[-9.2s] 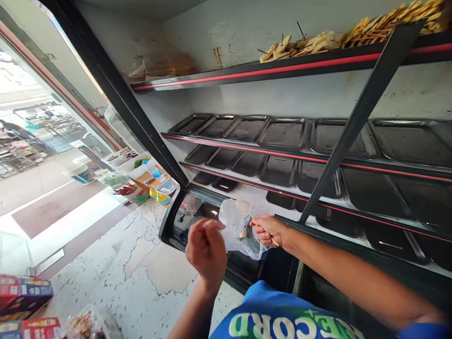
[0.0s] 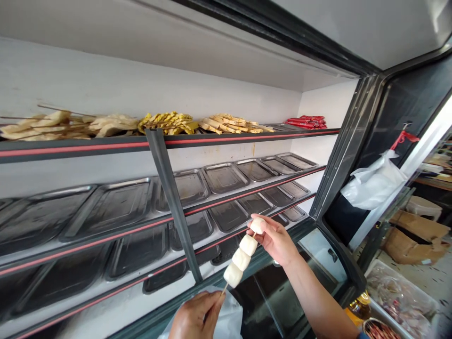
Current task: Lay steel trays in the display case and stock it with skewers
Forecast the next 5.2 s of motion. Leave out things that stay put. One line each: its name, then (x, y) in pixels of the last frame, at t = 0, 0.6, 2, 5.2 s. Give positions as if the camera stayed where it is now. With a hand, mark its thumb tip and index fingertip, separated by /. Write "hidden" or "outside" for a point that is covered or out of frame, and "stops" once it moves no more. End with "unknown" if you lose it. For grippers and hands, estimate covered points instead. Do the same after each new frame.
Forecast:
thin translucent plastic bag: hidden (241, 296) (241, 306) hidden
skewer of four white buns: (244, 254) (253, 242) (259, 240) (261, 107)
right hand: (261, 222)/(253, 216) (266, 233)/(268, 213) (280, 212)/(272, 207) (269, 115)/(268, 120)

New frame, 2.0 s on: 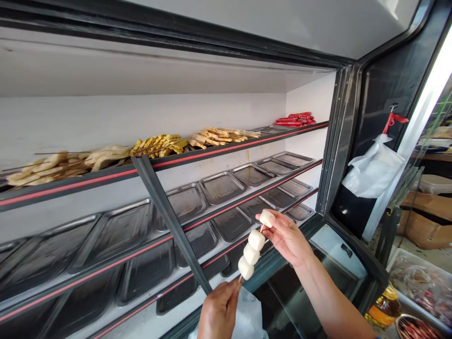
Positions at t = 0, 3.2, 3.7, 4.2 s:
thin translucent plastic bag: (245, 318) hidden hidden (257, 235)
skewer of four white buns: (254, 248) (245, 115) (238, 126) (250, 125)
right hand: (270, 217)/(264, 213) (254, 122)/(254, 126) (249, 133)/(246, 134) (261, 153)/(252, 146)

